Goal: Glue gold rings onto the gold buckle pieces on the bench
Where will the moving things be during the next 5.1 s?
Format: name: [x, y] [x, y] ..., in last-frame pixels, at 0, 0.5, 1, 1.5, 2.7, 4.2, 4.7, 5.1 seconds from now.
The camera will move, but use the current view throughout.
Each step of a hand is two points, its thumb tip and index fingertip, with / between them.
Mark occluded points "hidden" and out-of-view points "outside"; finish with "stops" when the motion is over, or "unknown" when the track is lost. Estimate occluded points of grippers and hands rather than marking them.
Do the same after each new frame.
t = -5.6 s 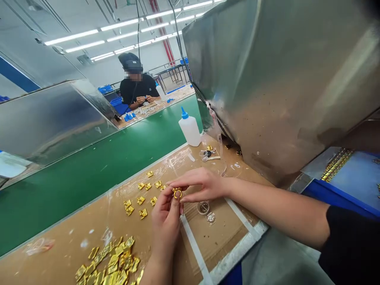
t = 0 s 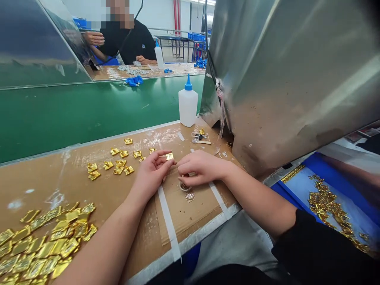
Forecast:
gold buckle piece: [169, 157] [174, 160] [175, 162] [175, 161] [175, 161] [174, 161] [173, 156] [173, 157]
thin glue applicator stick: [181, 176] [185, 167] [180, 154] [180, 155] [182, 155] [185, 176] stops
left hand: [177, 160]/[173, 153] [181, 163]/[175, 157] [183, 165]/[175, 160] [182, 166]/[175, 160] [183, 166]/[175, 160] [181, 163]/[174, 159] [179, 160]/[173, 153] [179, 160]/[173, 153]
right hand: [182, 178]/[193, 179] [184, 158]/[195, 161] [182, 148]/[193, 155] [181, 149]/[193, 156] [184, 147]/[195, 154] [187, 157]/[191, 155] [188, 146]/[187, 147] [189, 146]/[187, 148]

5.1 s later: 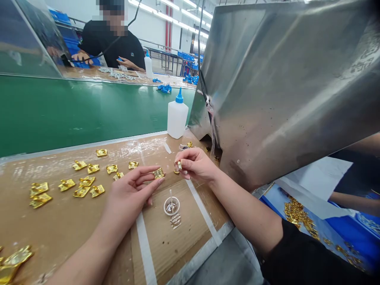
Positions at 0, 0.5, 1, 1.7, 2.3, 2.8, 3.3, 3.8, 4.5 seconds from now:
gold ring: [178, 166] [165, 166] [159, 174] [161, 170] [167, 162] [168, 156] [159, 172] [156, 175] [159, 178]
right hand: [179, 163]/[176, 164] [164, 165]/[165, 166] [160, 171]/[157, 167] [163, 165]/[161, 164] [166, 161]/[169, 164] [170, 158]/[169, 160] [160, 175]/[158, 170] [158, 177]/[153, 173] [159, 181]/[150, 179]

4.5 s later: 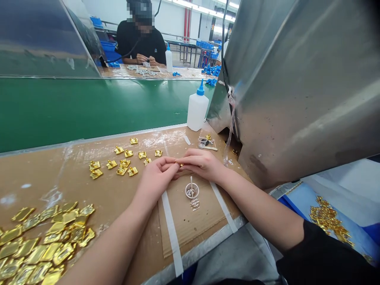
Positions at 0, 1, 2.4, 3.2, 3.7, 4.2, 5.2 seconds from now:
gold ring: [181, 165] [179, 169] [183, 167] [170, 159] [165, 163] [165, 163] hidden
gold buckle piece: [180, 165] [178, 166] [181, 166] [169, 160] hidden hidden hidden
gold buckle piece: hidden hidden hidden hidden hidden [89, 211] [180, 170]
thin glue applicator stick: [191, 182] [191, 182] [191, 182] [191, 182] hidden hidden [187, 163]
left hand: [182, 164]/[181, 163] [180, 167]/[175, 161] [178, 171]/[179, 164] [169, 162]/[168, 160] [134, 166]/[131, 158] [100, 211]/[89, 212] [188, 173]/[183, 166]
right hand: [181, 167]/[174, 165] [184, 167]/[173, 161] [186, 175]/[176, 159] [188, 171]/[198, 173] [191, 183]/[202, 182] [190, 186]/[201, 186] [189, 156]/[200, 163]

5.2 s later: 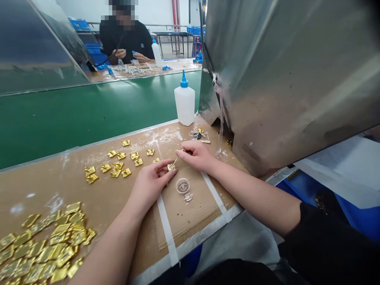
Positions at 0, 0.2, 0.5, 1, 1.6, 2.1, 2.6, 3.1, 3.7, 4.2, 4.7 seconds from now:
gold ring: hidden hidden hidden hidden hidden hidden hidden [189, 156] [185, 142] [174, 152] [172, 156]
gold buckle piece: [171, 167] [171, 167] [172, 167] [172, 167] [172, 167] [172, 166] [172, 166] [170, 165] [166, 160] stops
thin glue applicator stick: [176, 159] [176, 159] [175, 160] [181, 177] [175, 160] [174, 160] [178, 162] [183, 178] stops
left hand: [178, 169]/[175, 162] [178, 169]/[175, 163] [178, 169]/[175, 162] [177, 169]/[175, 163] [178, 169]/[176, 163] [178, 169]/[175, 163] [178, 169]/[175, 163] [176, 167]/[173, 160] [173, 162]/[168, 154] [174, 163]/[167, 156] [174, 163]/[172, 154]
right hand: [176, 152]/[189, 158] [175, 153]/[187, 159] [174, 155]/[187, 159] [182, 175]/[194, 174] [176, 153]/[189, 158] [174, 154]/[186, 160] [177, 156]/[192, 161] [183, 152]/[189, 153] [180, 141]/[185, 147] [170, 153]/[177, 154] [168, 162]/[174, 158]

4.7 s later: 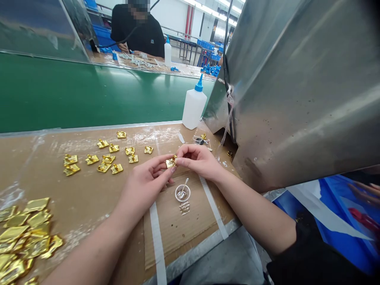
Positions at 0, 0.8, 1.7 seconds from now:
right hand: [174, 164]/[179, 161] [175, 169]/[180, 168] [172, 172]/[177, 170]

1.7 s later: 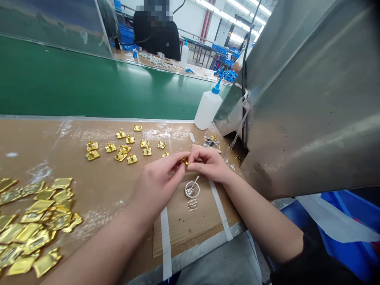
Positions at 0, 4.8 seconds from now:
gold buckle piece: [185, 162] [127, 170]
left hand: [186, 164]/[193, 156] [122, 176]/[134, 171]

